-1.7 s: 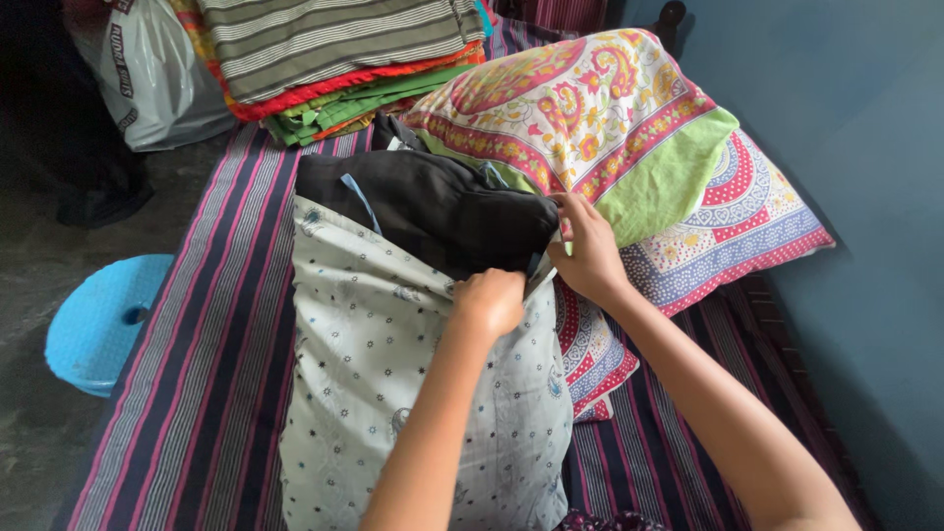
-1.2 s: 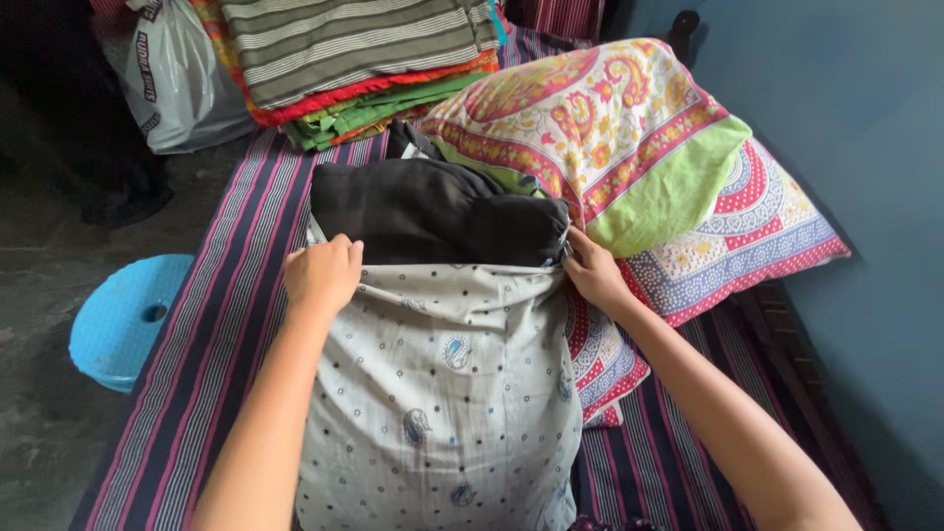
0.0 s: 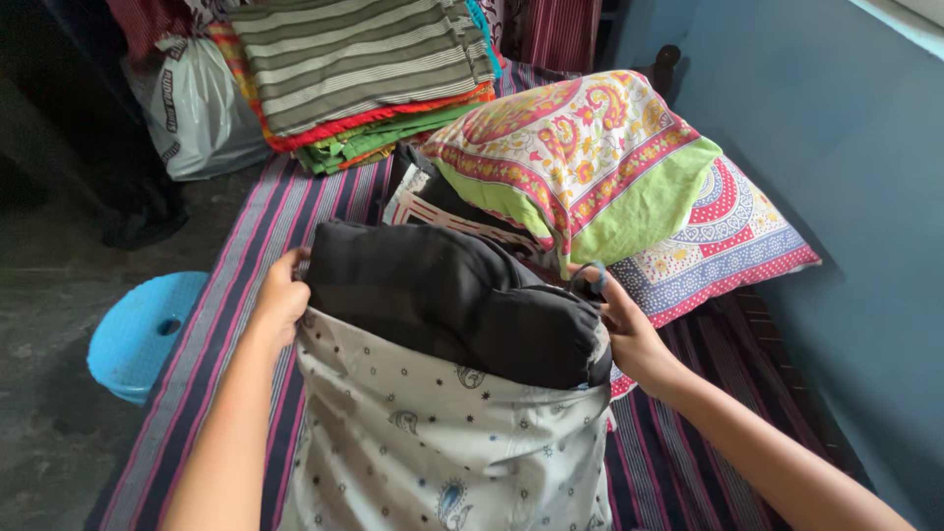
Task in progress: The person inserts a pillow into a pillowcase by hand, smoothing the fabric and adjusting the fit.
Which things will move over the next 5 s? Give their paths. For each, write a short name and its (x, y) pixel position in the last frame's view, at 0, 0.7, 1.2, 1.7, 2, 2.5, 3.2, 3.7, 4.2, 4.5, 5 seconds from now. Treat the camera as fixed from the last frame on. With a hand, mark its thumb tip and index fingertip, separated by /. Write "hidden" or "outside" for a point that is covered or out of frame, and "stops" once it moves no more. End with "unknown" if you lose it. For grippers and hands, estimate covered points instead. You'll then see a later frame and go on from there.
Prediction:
dark striped pillow: (450, 307) (475, 223) (456, 230) (459, 233) (463, 236) (446, 266) (458, 266) (462, 271) (463, 277) (462, 279) (462, 261)
light grey dotted pillowcase: (450, 450) (458, 404) (456, 398) (461, 397) (463, 400) (456, 417) (465, 415) (467, 418) (466, 425) (466, 428) (466, 410)
left hand: (305, 294)/(320, 252) (299, 210)/(299, 192) (319, 277)/(331, 228) (345, 293)/(349, 271) (349, 295)/(357, 294) (335, 329)/(350, 315) (339, 337)/(354, 305) (347, 353)/(354, 353) (351, 358)/(361, 352) (347, 350)/(357, 340) (369, 297)/(361, 296)
right hand: (576, 325)/(570, 279) (668, 191)/(666, 188) (603, 244)/(593, 224) (598, 256)/(585, 239) (600, 263)/(589, 250) (602, 276)/(591, 248) (594, 311)/(579, 287) (586, 336)/(585, 310) (593, 348)/(584, 338) (580, 325)/(594, 341) (556, 295)/(561, 278)

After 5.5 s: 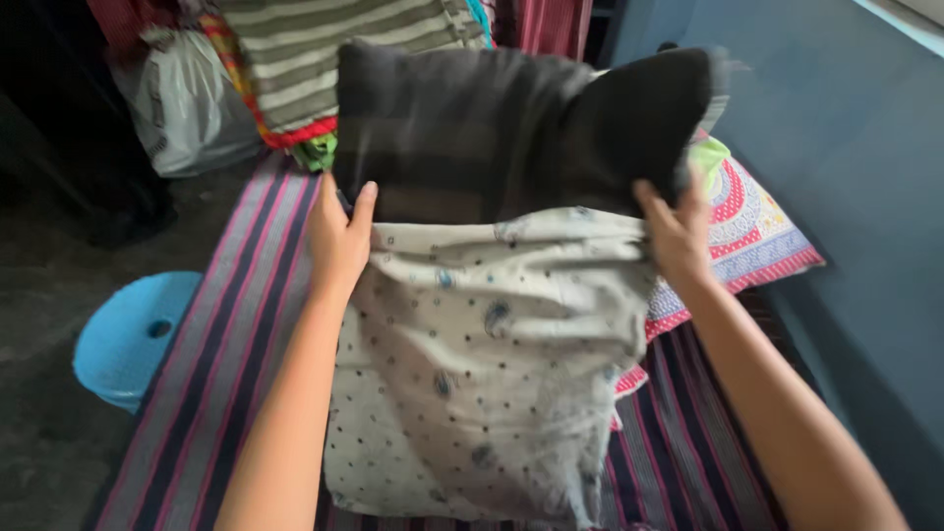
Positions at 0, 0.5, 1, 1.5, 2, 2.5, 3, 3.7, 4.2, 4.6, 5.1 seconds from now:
dark striped pillow: (501, 155) (503, 214) (502, 240) (500, 239) (500, 246) (498, 256) (496, 255) (495, 253) (492, 265) stops
light grey dotted pillowcase: (479, 366) (475, 391) (474, 418) (470, 412) (472, 419) (469, 427) (469, 425) (476, 422) (472, 439) (472, 445) (470, 435)
left hand: (377, 199)/(349, 171) (430, 299)/(424, 266) (463, 336)/(443, 323) (404, 277)/(392, 287) (380, 286)/(376, 271) (372, 311)/(383, 296) (374, 302)/(368, 320) (376, 308)/(373, 300) (444, 379)/(420, 350) (438, 336)/(410, 353) (395, 303)/(367, 310)
right hand: (634, 195)/(655, 166) (597, 267)/(623, 224) (580, 323)/(595, 318) (600, 297)/(614, 284) (607, 306)/(608, 272) (603, 317)/(590, 284) (596, 314)/(592, 320) (597, 336)/(604, 312) (552, 390)/(570, 345) (552, 396)/(571, 370) (573, 320)/(604, 295)

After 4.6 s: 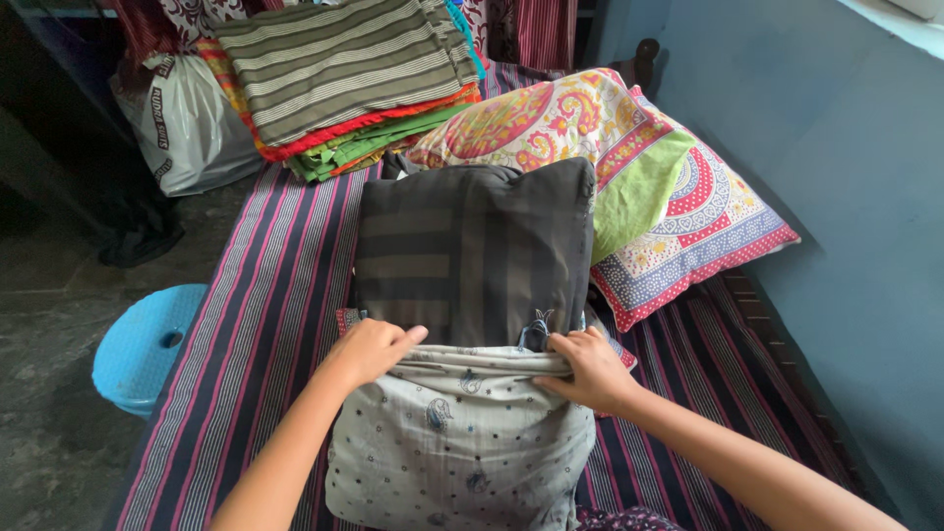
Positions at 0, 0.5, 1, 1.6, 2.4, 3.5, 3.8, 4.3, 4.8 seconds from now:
dark striped pillow: (472, 265) (470, 261) (473, 266) (515, 223) (518, 122) (515, 162) stops
light grey dotted pillowcase: (463, 437) (463, 427) (463, 424) (459, 456) (503, 334) (503, 367) stops
left hand: (422, 332)/(397, 352) (379, 302)/(352, 312) (374, 320)/(369, 318) (321, 304)/(297, 260) (442, 261)/(415, 198) (439, 271)/(439, 261) (400, 255)/(404, 238) (387, 258)/(397, 238) (390, 264)/(393, 236)
right hand: (539, 382)/(556, 355) (556, 305)/(586, 278) (566, 300)/(571, 293) (701, 295)/(718, 291) (575, 230)/(604, 183) (550, 260)/(556, 247) (559, 256)/(574, 236) (573, 245)/(602, 216) (580, 240)/(617, 200)

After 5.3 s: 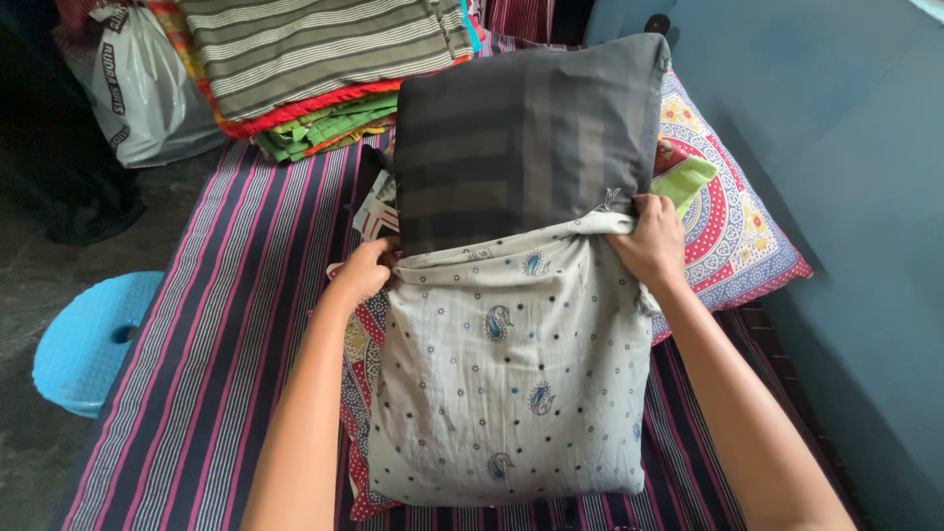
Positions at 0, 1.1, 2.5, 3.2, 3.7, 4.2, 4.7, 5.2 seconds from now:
dark striped pillow: (525, 156) (522, 164) (518, 192) (518, 191) (511, 186) (521, 175) (519, 240) (559, 247)
light grey dotted pillowcase: (510, 372) (510, 377) (508, 402) (506, 400) (499, 400) (513, 383) (500, 418) (486, 455)
left hand: (384, 271)/(408, 244) (473, 350)/(464, 253) (366, 484)/(389, 451) (392, 512)/(394, 500) (343, 306)/(339, 293) (419, 199)/(397, 185) (428, 286)/(423, 275) (399, 310)/(385, 248)
right hand: (605, 225)/(641, 197) (552, 325)/(568, 236) (638, 472)/(611, 448) (629, 519)/(623, 516) (667, 286)/(669, 254) (633, 176)/(635, 160) (617, 290)/(620, 237) (710, 303)/(731, 273)

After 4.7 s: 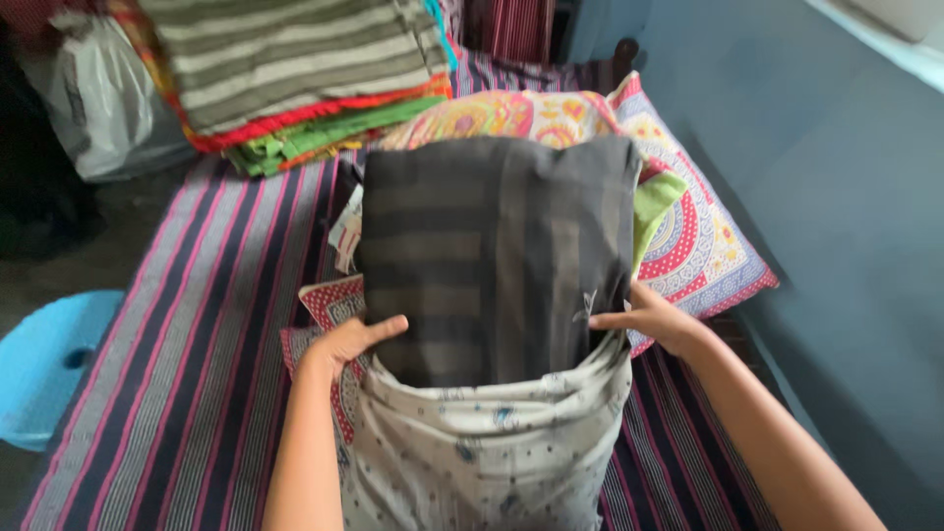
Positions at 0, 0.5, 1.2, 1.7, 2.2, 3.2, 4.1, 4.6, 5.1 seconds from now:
dark striped pillow: (496, 273) (534, 285) (499, 184) (498, 180) (489, 200) (503, 213) (489, 210) stops
light grey dotted pillowcase: (481, 457) (464, 507) (492, 401) (486, 390) (483, 415) (483, 418) (480, 414) (479, 425) (479, 423)
left hand: (404, 325)/(399, 311) (368, 363)/(355, 296) (394, 271)/(375, 260) (381, 264)/(374, 265) (481, 378)/(463, 325) outside/(362, 471) (341, 527)/(339, 530) (355, 446)/(361, 418) (349, 459)/(349, 448)
right hand: (594, 323)/(595, 269) (683, 342)/(702, 311) (603, 233)/(608, 233) (614, 315)/(608, 269) (543, 360)/(538, 274) (592, 517)/(601, 444) (613, 503)/(611, 497) (595, 424)/(595, 410) (585, 407)/(574, 383)

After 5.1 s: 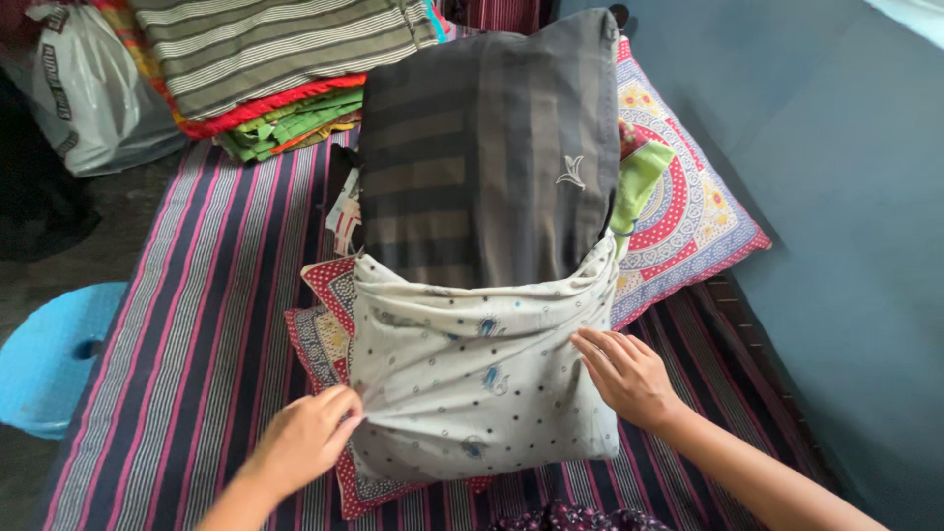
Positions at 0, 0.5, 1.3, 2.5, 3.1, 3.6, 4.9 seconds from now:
dark striped pillow: (487, 174) (482, 174) (482, 193) (476, 188) (709, 218) outside (504, 131)
light grey dotted pillowcase: (484, 381) (480, 382) (481, 401) (484, 380) (553, 419) (529, 268) (467, 344)
left hand: (357, 419)/(357, 409) (360, 421)/(357, 411) (432, 375)/(414, 333) (410, 249)/(361, 244) (566, 172)/(528, 115) (404, 163)/(438, 157) (349, 328)/(353, 326)
right hand: (588, 360)/(577, 337) (590, 379)/(582, 366) (522, 366)/(516, 312) (542, 187)/(591, 180) (686, 259)/(724, 226) outside (537, 281)/(534, 260)

